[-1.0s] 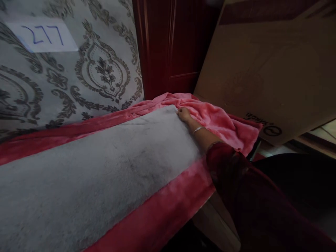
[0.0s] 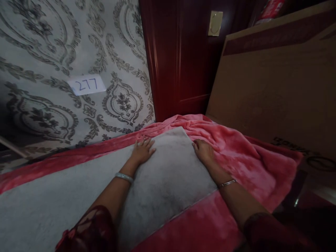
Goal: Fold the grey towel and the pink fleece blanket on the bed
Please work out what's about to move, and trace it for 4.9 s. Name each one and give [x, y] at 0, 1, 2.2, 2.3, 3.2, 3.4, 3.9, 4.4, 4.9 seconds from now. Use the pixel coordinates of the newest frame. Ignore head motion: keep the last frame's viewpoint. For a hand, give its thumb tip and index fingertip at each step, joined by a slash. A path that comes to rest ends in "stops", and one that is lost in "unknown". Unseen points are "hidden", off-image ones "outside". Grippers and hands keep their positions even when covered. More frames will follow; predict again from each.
grey towel: [108, 193] [133, 173] [144, 170] [144, 170] [139, 172] [128, 176] [110, 205] stops
left hand: [153, 149]/[153, 142] [182, 127]/[177, 130] [181, 128]/[179, 128] [181, 128]/[179, 129] [178, 127]/[179, 126] [183, 145]/[185, 138] [183, 156]/[187, 147] [168, 138]/[169, 129] [165, 168]/[168, 156]
right hand: [194, 144]/[194, 142] [193, 144]/[192, 141] [197, 155]/[199, 156] [199, 156]/[198, 155] [198, 157]/[196, 157] [198, 155]/[199, 156] [186, 155]/[187, 145] [185, 154]/[188, 145] [175, 166]/[174, 153]

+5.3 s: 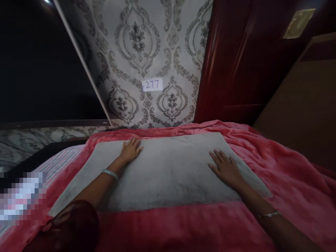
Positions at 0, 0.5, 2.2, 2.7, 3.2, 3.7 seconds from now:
grey towel: [158, 170] [158, 170] hidden [156, 168] [163, 183] [164, 181]
left hand: [142, 147]/[141, 140] [134, 164]/[135, 155] unknown
right hand: [210, 164]/[209, 153] [193, 163]/[194, 154] unknown

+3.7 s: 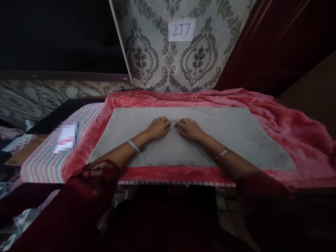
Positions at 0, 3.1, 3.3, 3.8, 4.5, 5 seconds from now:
grey towel: [183, 135] [212, 134] [207, 136] [199, 136] stops
left hand: [167, 127]/[168, 125] [191, 133]/[196, 121] [170, 123]/[172, 117] [156, 117]/[154, 112] stops
right hand: [179, 130]/[175, 125] [199, 127]/[194, 126] [192, 130]/[191, 124] [192, 136]/[188, 126] [191, 124]/[188, 116] [189, 118]/[190, 111]

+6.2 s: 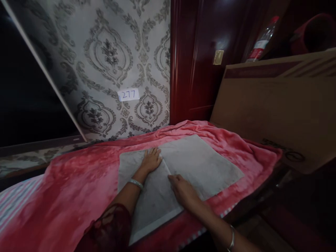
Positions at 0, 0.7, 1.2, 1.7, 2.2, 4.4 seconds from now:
left hand: [161, 158]/[160, 151] [155, 151]/[156, 148] [155, 148]/[153, 147] [156, 147]/[154, 148] [161, 149]/[161, 142] [144, 168]/[148, 165]
right hand: [175, 186]/[167, 178] [166, 201]/[164, 184] [172, 190]/[172, 179] [175, 189]/[168, 179] [159, 203]/[156, 181] [232, 166]/[234, 165]

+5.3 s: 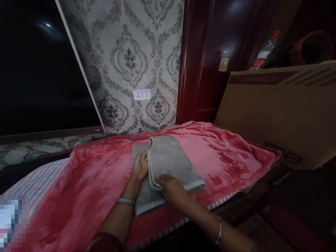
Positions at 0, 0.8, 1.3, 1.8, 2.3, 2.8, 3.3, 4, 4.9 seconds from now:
grey towel: [167, 168] [161, 171] [161, 170] [162, 170] [162, 173] stops
left hand: [143, 150]/[151, 150] [142, 148]/[138, 141] [140, 147]/[139, 144] [148, 143]/[146, 136] [154, 156]/[152, 149] [162, 192]/[162, 173] [152, 155]/[154, 148] [154, 157]/[152, 149] [141, 151]/[138, 151]
right hand: [164, 189]/[154, 183] [160, 195]/[145, 188] [155, 198]/[142, 192] [152, 193]/[148, 184] [157, 217]/[147, 199] [172, 177]/[166, 165] [147, 194]/[138, 179] [158, 155]/[151, 147] [176, 148]/[174, 147]

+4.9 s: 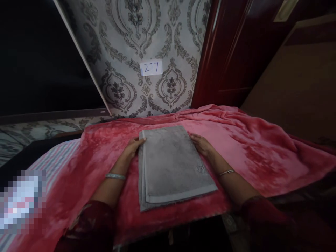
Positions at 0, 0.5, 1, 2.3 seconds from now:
grey towel: [172, 165] [168, 147] [171, 173] [175, 180]
left hand: [148, 137]/[145, 136] [145, 116]/[140, 114] unknown
right hand: [188, 136]/[186, 134] [184, 115]/[185, 116] [215, 177]/[206, 175] [147, 174]/[137, 165]

